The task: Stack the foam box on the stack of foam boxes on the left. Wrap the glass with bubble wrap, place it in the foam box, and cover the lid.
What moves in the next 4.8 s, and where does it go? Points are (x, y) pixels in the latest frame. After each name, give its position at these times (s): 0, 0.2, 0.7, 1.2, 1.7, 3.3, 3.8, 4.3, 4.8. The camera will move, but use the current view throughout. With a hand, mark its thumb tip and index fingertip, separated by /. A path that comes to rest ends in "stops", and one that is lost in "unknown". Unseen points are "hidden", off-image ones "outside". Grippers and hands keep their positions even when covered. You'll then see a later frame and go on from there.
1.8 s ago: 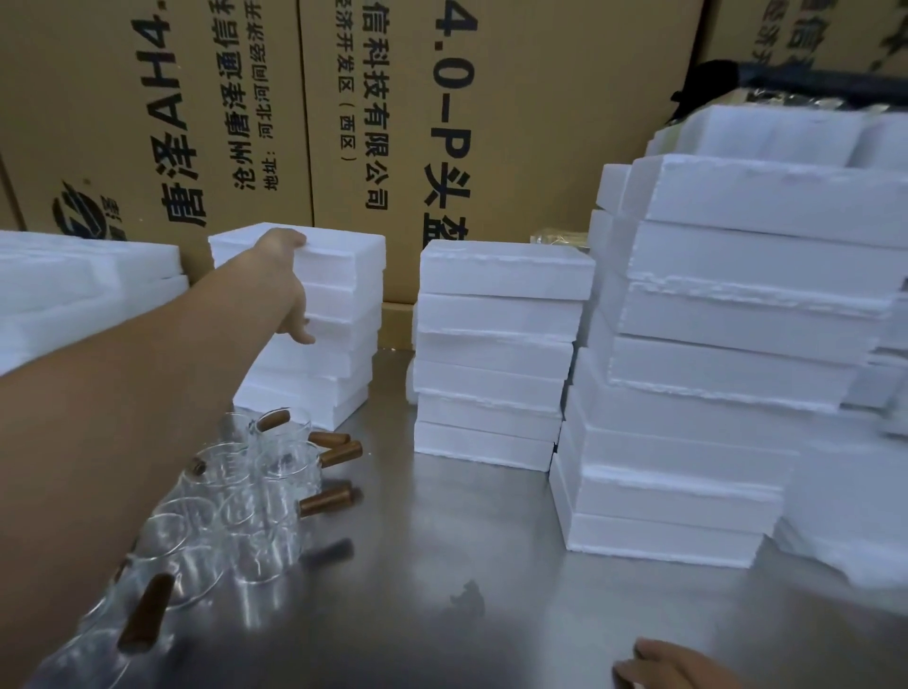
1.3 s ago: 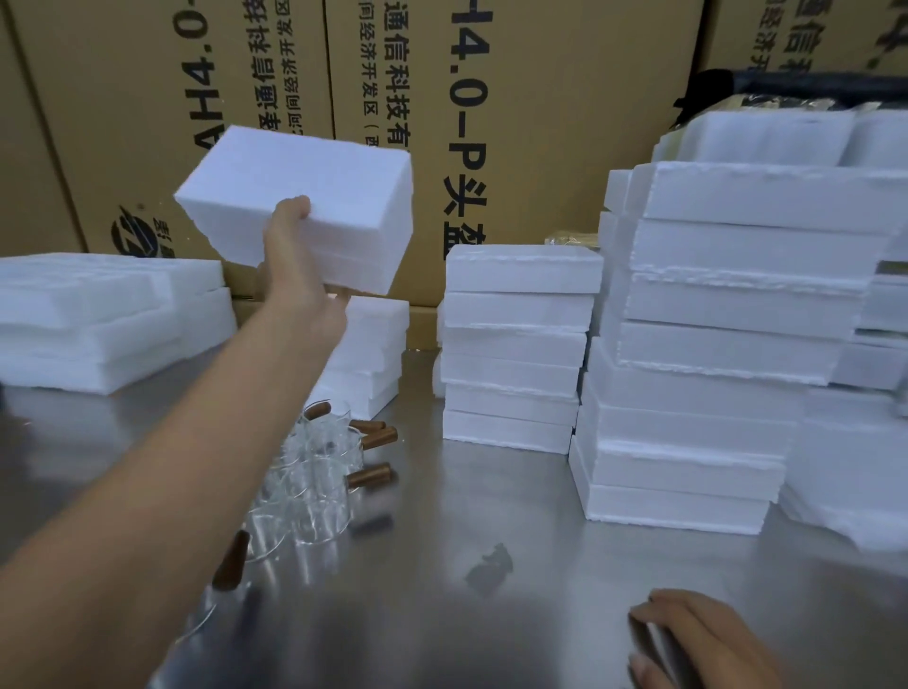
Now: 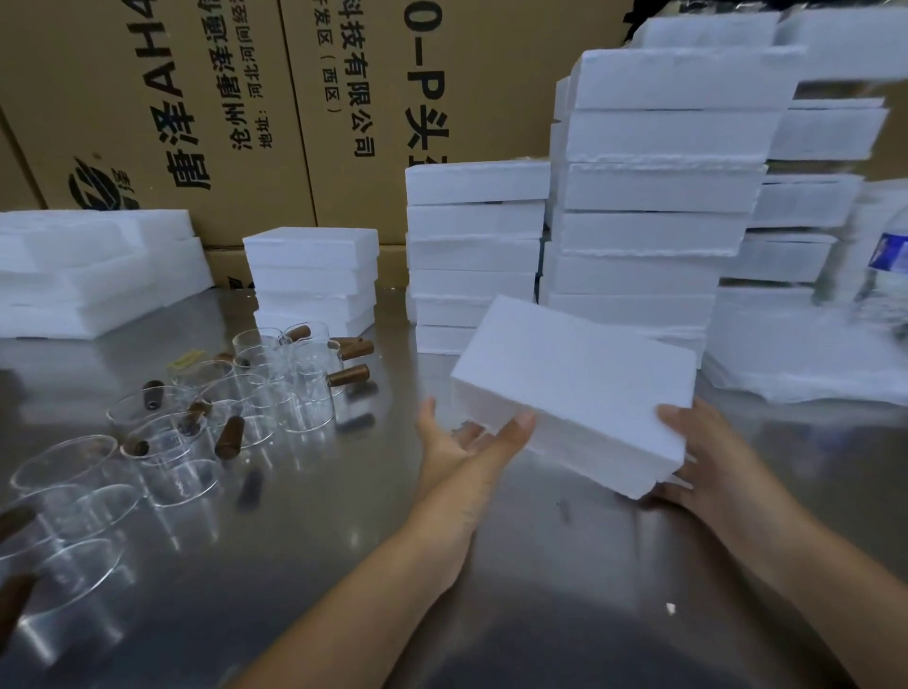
white foam box lid: (575, 376) (596, 404) (611, 409) (514, 339) (443, 421) hidden (425, 432) stops
white foam box base: (567, 448) (595, 476) (616, 488) (625, 444) (658, 435) (654, 446) stops
glass cup with wooden handle: (302, 393) (302, 393) (302, 393) (302, 393) (302, 393) (302, 393) (305, 396) (395, 327) (535, 397)
left hand: (548, 422)/(438, 372) (549, 440)/(445, 335) (545, 458)/(538, 387) (510, 407)/(476, 364) (488, 428)/(480, 437) unknown
right hand: (657, 421)/(643, 387) (685, 427)/(647, 422) (729, 379)/(657, 413) (688, 405)/(665, 399) (714, 415)/(714, 407) (356, 374)/(354, 358) (339, 383)/(348, 386) (441, 320)/(429, 327) (588, 389)/(573, 399)

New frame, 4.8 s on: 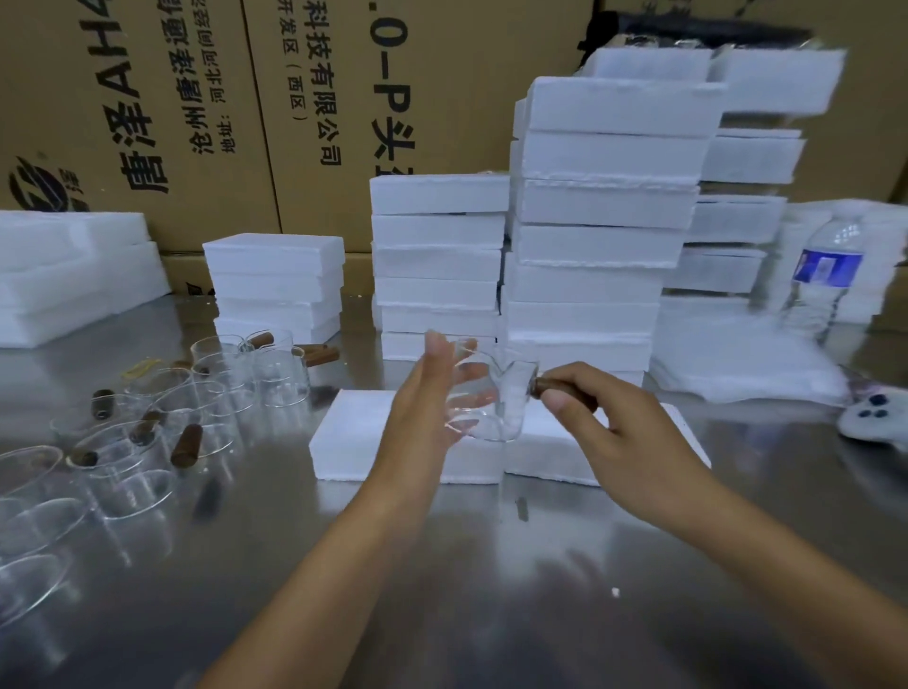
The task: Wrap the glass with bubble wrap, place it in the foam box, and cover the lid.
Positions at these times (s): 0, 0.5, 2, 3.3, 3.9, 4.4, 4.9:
glass cup with wooden handle: (491, 396) (497, 396) (459, 377) (495, 390) (596, 344) (608, 339) (604, 333)
clear bubble wrap bag: hidden hidden (741, 360) (556, 486) (556, 486) (545, 473) (523, 435)
left hand: (456, 334)/(486, 340) (531, 411)/(500, 373) (465, 371)/(465, 356) (525, 412)/(500, 346) (551, 427)/(547, 399) (587, 434)/(574, 421) (508, 398)/(506, 403)
right hand: (542, 389)/(527, 398) (602, 346)/(592, 354) (753, 306)/(732, 328) (555, 425)/(543, 389) (651, 373)/(648, 353) (660, 370)/(655, 352) (660, 370)/(646, 355)

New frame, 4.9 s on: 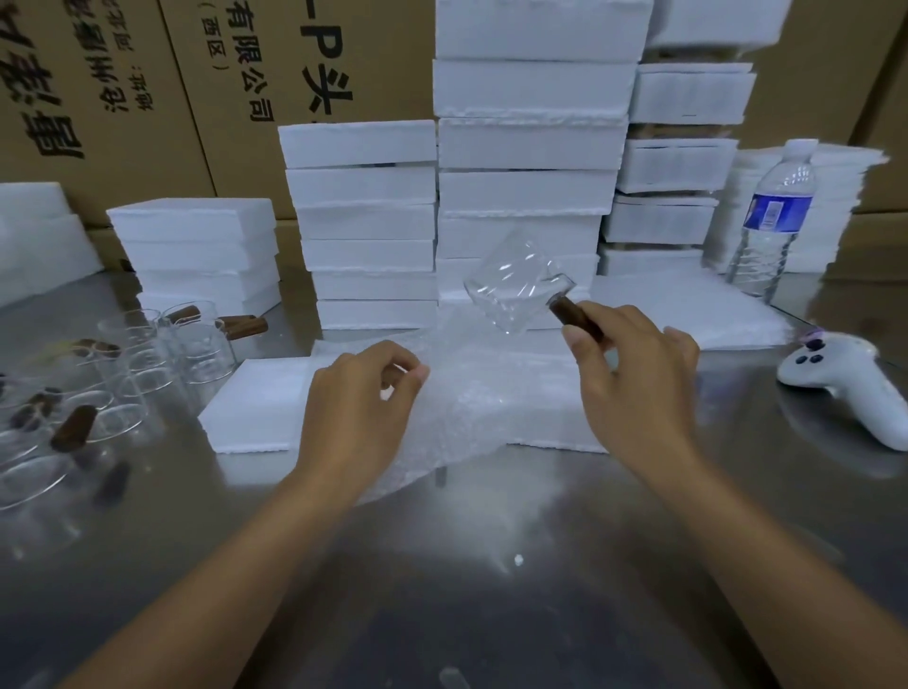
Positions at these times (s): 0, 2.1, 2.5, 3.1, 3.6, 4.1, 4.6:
glass cup with wooden handle: (514, 283) hidden (426, 403) (374, 379) (342, 370) (419, 408) (383, 375)
clear bubble wrap bag: (433, 398) (460, 386) (490, 416) (429, 371) (401, 343) (497, 361) (418, 311)
left hand: (422, 360)/(421, 365) (363, 351)/(367, 329) (403, 374)/(440, 356) (346, 335)/(396, 322) (315, 320)/(367, 312) (415, 372)/(438, 359) (355, 341)/(395, 318)

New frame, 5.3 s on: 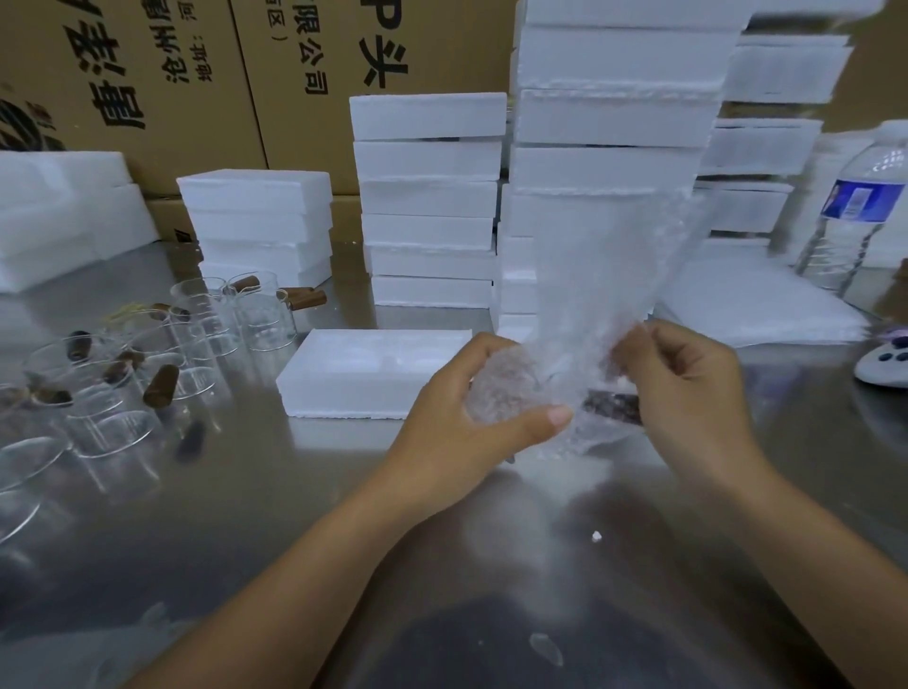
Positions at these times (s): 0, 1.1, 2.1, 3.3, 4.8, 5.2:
glass cup with wooden handle: (522, 391) (523, 397) (523, 401) (535, 369) (557, 384) (548, 392)
clear bubble wrap bag: (582, 334) (551, 369) (537, 390) (542, 366) (564, 381) (554, 389)
left hand: (579, 412)/(540, 367) (591, 431)/(569, 358) (578, 426)/(539, 355) (576, 411)/(510, 292) (514, 385)/(517, 357) (491, 357)/(504, 353)
right hand: (615, 310)/(591, 354) (538, 396)/(557, 346) (545, 371)/(543, 340) (599, 329)/(582, 354) (613, 337)/(617, 359) (609, 356)/(621, 400)

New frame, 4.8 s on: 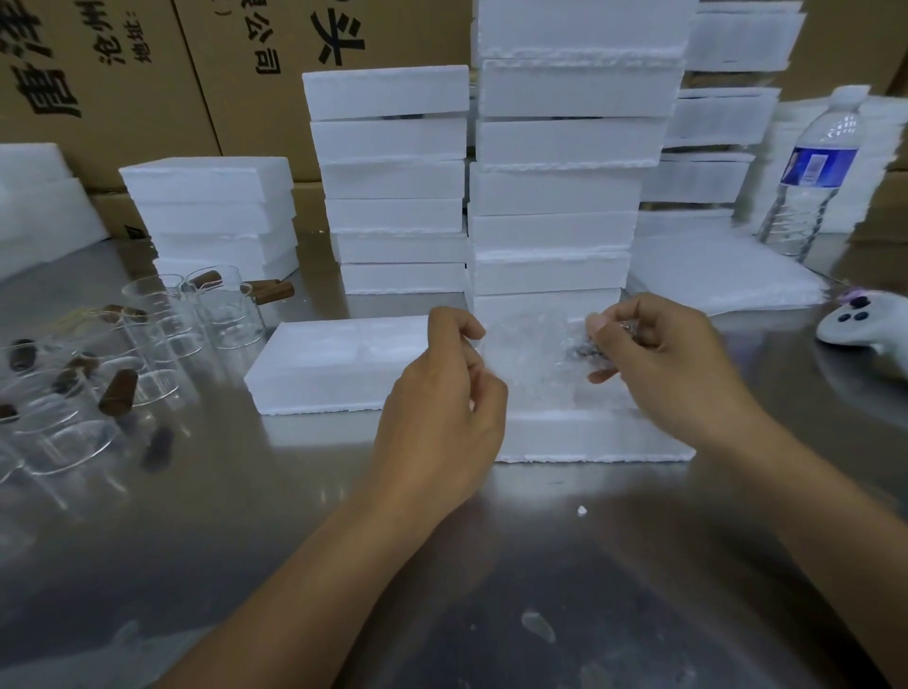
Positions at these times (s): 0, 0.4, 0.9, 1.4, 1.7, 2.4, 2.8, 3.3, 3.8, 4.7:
white foam box lid: (345, 365) (345, 365) (345, 365) (340, 361) (342, 355) (295, 134) (454, 228) (534, 289) (538, 333) (532, 347)
glass cup with wooden handle: (535, 362) (526, 372) (529, 374) (523, 368) (489, 358) (489, 358) (489, 358) (489, 358) hidden hidden
clear bubble wrap bag: (542, 359) (532, 369) (535, 372) (531, 366) (494, 358) (494, 358) (494, 358) (494, 358) hidden hidden
left hand: (492, 367)/(493, 338) (467, 340)/(480, 334) (493, 352)/(491, 339) (408, 391)/(421, 333) (407, 385)/(429, 337) (311, 200)/(297, 157) (360, 267)/(370, 214) (435, 314)/(451, 270) (411, 308)/(426, 283) (446, 331)/(438, 291)
right hand: (588, 312)/(593, 335) (585, 332)/(599, 375) (577, 327)/(596, 345) (567, 367)/(576, 351) (599, 380)/(588, 308) (566, 367)/(559, 306) (658, 259)/(586, 270) (643, 289)/(602, 303) (621, 295)/(618, 318) (602, 314)/(587, 345)

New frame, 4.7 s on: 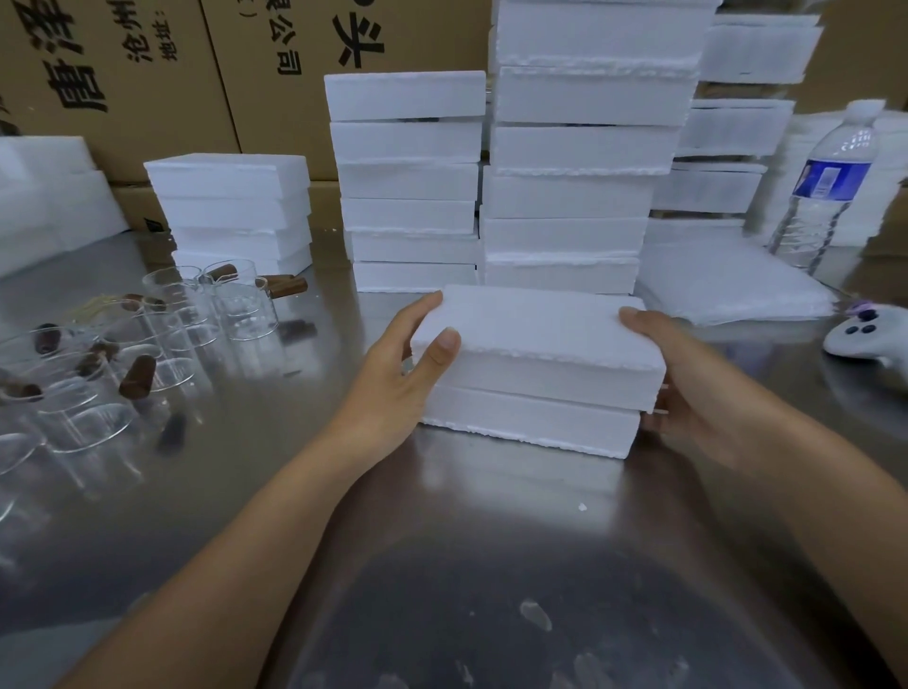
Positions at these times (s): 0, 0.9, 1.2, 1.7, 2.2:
white foam box lid: (539, 345) (538, 352) (524, 352) (408, 331) (392, 286)
white foam box base: (529, 422) (529, 421) (520, 427) (422, 401) (403, 343)
left hand: (456, 328)/(450, 289) (466, 342)/(442, 295) (469, 373)/(431, 305) (373, 410)/(386, 332) (372, 340)/(382, 282)
right hand: (609, 317)/(593, 347) (611, 312)/(603, 342) (598, 364)/(594, 346) (473, 352)/(488, 324) (454, 407)/(456, 348)

